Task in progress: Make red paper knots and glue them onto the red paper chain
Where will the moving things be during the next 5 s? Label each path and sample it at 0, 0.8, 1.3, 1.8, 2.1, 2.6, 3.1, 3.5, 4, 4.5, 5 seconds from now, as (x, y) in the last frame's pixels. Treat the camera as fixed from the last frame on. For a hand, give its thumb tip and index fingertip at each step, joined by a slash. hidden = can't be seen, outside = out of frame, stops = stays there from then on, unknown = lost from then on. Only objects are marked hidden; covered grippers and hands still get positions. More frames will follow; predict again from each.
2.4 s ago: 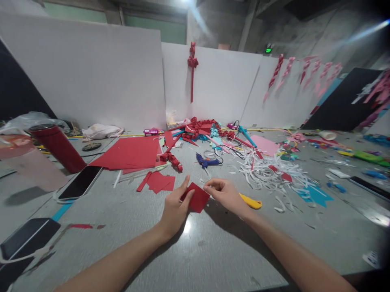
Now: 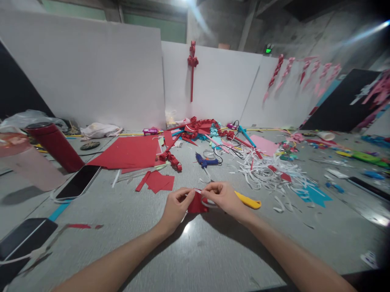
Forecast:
small red paper piece: (196, 204) (194, 199) (191, 194) (191, 194) (192, 195) (193, 195) (195, 199) (198, 209) (196, 206) (198, 211) (201, 212)
thin white tape roll: (209, 200) (206, 198) (209, 197) (211, 191) (212, 191) (213, 194) (212, 196) (210, 199) (208, 195) (208, 193) (200, 188)
left hand: (196, 192)/(200, 195) (191, 187)/(194, 193) (186, 182)/(187, 189) (184, 180)/(186, 185) (184, 180)/(186, 185) (184, 181)/(185, 186) (191, 186)/(192, 181) (201, 201)/(201, 203) (199, 195)/(199, 199) (201, 199)/(202, 197) (199, 195)/(198, 206)
right hand: (200, 192)/(202, 197) (200, 192)/(194, 192) (204, 189)/(201, 180) (206, 187)/(202, 184) (206, 187)/(203, 185) (206, 187)/(205, 190) (206, 193)/(207, 197) (205, 196)/(205, 200) (206, 190)/(204, 192) (208, 188)/(208, 192) (212, 179)/(210, 181)

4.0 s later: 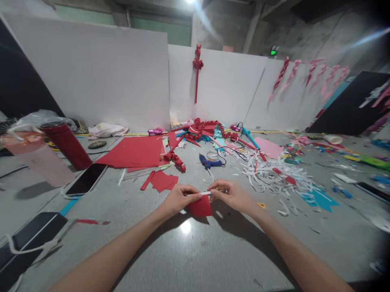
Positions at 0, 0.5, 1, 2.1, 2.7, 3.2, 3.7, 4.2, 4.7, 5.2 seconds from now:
small red paper piece: (200, 206) (202, 211) (205, 212) (200, 204) (201, 207) (200, 208) (201, 209) (199, 209) (205, 209) (201, 211)
thin white tape roll: (213, 195) (213, 194) (205, 189) (195, 181) (196, 183) (195, 183) (196, 183) (194, 183) (201, 185) (206, 191)
yellow utility knife: (261, 205) (261, 205) (261, 205) (210, 188) (209, 190) (209, 190) (209, 190) (209, 191) (224, 183) (227, 193)
left hand: (203, 195)/(203, 199) (206, 199)/(206, 197) (203, 195)/(202, 206) (197, 190)/(197, 198) (199, 191)/(200, 198) (198, 190)/(198, 199) (199, 191)/(199, 200) (197, 190)/(195, 200) (201, 195)/(202, 205) (203, 196)/(207, 192)
right hand: (210, 191)/(209, 192) (213, 188)/(213, 192) (216, 180)/(214, 182) (211, 191)/(205, 188) (209, 193)/(204, 191) (209, 193)/(203, 193) (208, 193)/(203, 194) (209, 193)/(204, 194) (218, 183)/(213, 180) (209, 193)/(212, 195)

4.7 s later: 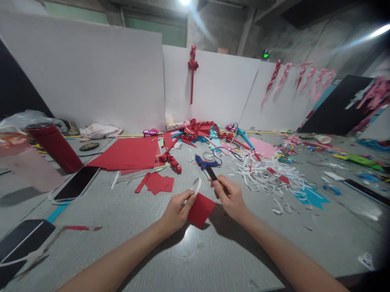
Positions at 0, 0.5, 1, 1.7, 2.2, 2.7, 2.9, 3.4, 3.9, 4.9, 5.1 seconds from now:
small red paper piece: (200, 210) (197, 212) (195, 215) (196, 217) (195, 217) (186, 206) (187, 210) (190, 206) (193, 190) stops
thin white tape roll: (196, 187) (201, 193) (202, 193) (205, 198) (213, 185) (208, 189) (204, 193) (203, 190) (211, 184) (200, 185) (201, 184)
yellow utility knife: (219, 184) (222, 193) (218, 194) (216, 195) (224, 185) (218, 192) (216, 195) (217, 195) (223, 188) (214, 200) (214, 200)
left hand: (197, 197)/(198, 206) (199, 197)/(203, 193) (199, 196)/(200, 199) (200, 197)/(202, 203) (200, 197)/(200, 204) (196, 199)/(200, 199) (199, 204)/(203, 208) (191, 191)/(202, 200) (187, 186)/(185, 194) (192, 192)/(193, 184) (192, 192)/(194, 187)
right hand: (213, 184)/(208, 181) (205, 194)/(207, 195) (204, 195)/(205, 196) (204, 198)/(205, 199) (212, 181)/(214, 183) (205, 187)/(208, 193) (201, 191)/(205, 197) (198, 194)/(207, 192) (207, 181)/(213, 185) (200, 196)/(197, 198) (201, 197)/(196, 197)

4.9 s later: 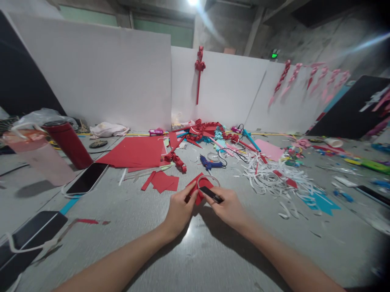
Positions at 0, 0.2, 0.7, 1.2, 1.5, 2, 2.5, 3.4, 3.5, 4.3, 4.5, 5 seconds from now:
small red paper piece: (200, 188) (200, 188) (201, 190) (202, 191) (201, 193) (199, 196) (202, 199) (204, 204) (205, 206) (207, 208) stops
thin white tape roll: (205, 185) (206, 184) (209, 184) (208, 183) (207, 185) (206, 195) (207, 190) (204, 190) stops
left hand: (197, 192)/(199, 184) (198, 192)/(200, 187) (200, 192)/(197, 192) (199, 191)/(197, 190) (200, 193)/(201, 196) (200, 194)/(202, 198) (197, 192)/(196, 184) (201, 197)/(204, 202) (201, 197)/(204, 203) (203, 198)/(207, 203) stops
right hand: (205, 196)/(202, 198) (206, 197)/(201, 196) (206, 197)/(201, 197) (206, 197)/(203, 200) (207, 195)/(202, 187) (208, 192)/(206, 194) (206, 190)/(207, 191) (205, 194)/(204, 193) (205, 194)/(203, 194) (206, 194)/(206, 196) stops

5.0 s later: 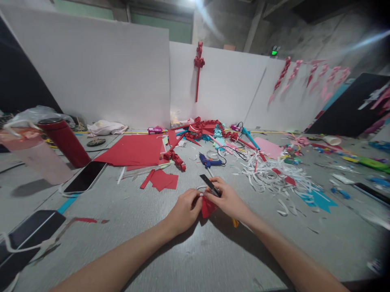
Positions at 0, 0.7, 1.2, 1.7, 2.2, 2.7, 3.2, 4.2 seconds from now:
small red paper piece: (207, 206) (200, 197) (198, 196) (198, 196) (197, 194) (200, 192) (202, 192) (203, 221)
thin white tape roll: (204, 191) (203, 194) (211, 193) (215, 186) (216, 185) (222, 182) (225, 180) (213, 192)
yellow utility knife: (219, 195) (219, 198) (222, 192) (227, 188) (231, 188) (234, 190) (235, 190) (229, 209)
left hand: (203, 197)/(205, 201) (196, 186)/(196, 196) (192, 184)/(191, 193) (191, 184)/(187, 193) (189, 181)/(185, 190) (189, 181)/(184, 190) (190, 181)/(184, 190) (207, 196)/(207, 212)
right hand: (205, 192)/(205, 195) (203, 194)/(198, 185) (207, 188)/(208, 192) (212, 183)/(215, 189) (214, 180)/(220, 186) (216, 177)/(221, 184) (219, 176)/(223, 184) (211, 194)/(214, 198)

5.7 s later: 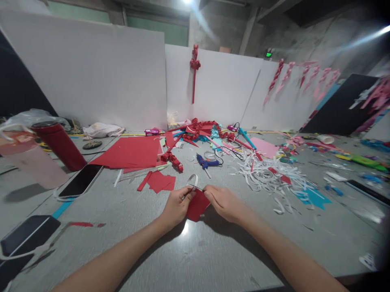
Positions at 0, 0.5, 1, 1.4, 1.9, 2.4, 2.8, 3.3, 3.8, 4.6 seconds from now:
small red paper piece: (197, 205) (198, 207) (198, 207) (198, 210) (196, 211) (197, 215) (198, 210) (200, 216) stops
thin white tape roll: (193, 181) (194, 181) (194, 182) (194, 184) (193, 183) (196, 187) (195, 184) (204, 192) (200, 187) (214, 186)
yellow utility knife: (206, 192) (206, 193) (206, 193) (205, 194) (205, 197) (205, 197) (213, 181) (226, 180) stops
left hand: (196, 192)/(199, 197) (196, 192)/(199, 198) (196, 192)/(200, 197) (198, 193)/(199, 200) (197, 193)/(195, 203) (200, 197)/(200, 205) (199, 193)/(195, 204) (203, 199)/(207, 206) (200, 194)/(196, 183) (202, 198)/(202, 203)
right hand: (204, 193)/(206, 201) (205, 192)/(208, 202) (204, 193)/(207, 201) (209, 201)/(207, 201) (208, 200)/(207, 201) (211, 204)/(207, 202) (213, 184)/(212, 187) (207, 193)/(201, 186) (205, 194)/(205, 196) (214, 182)/(216, 186)

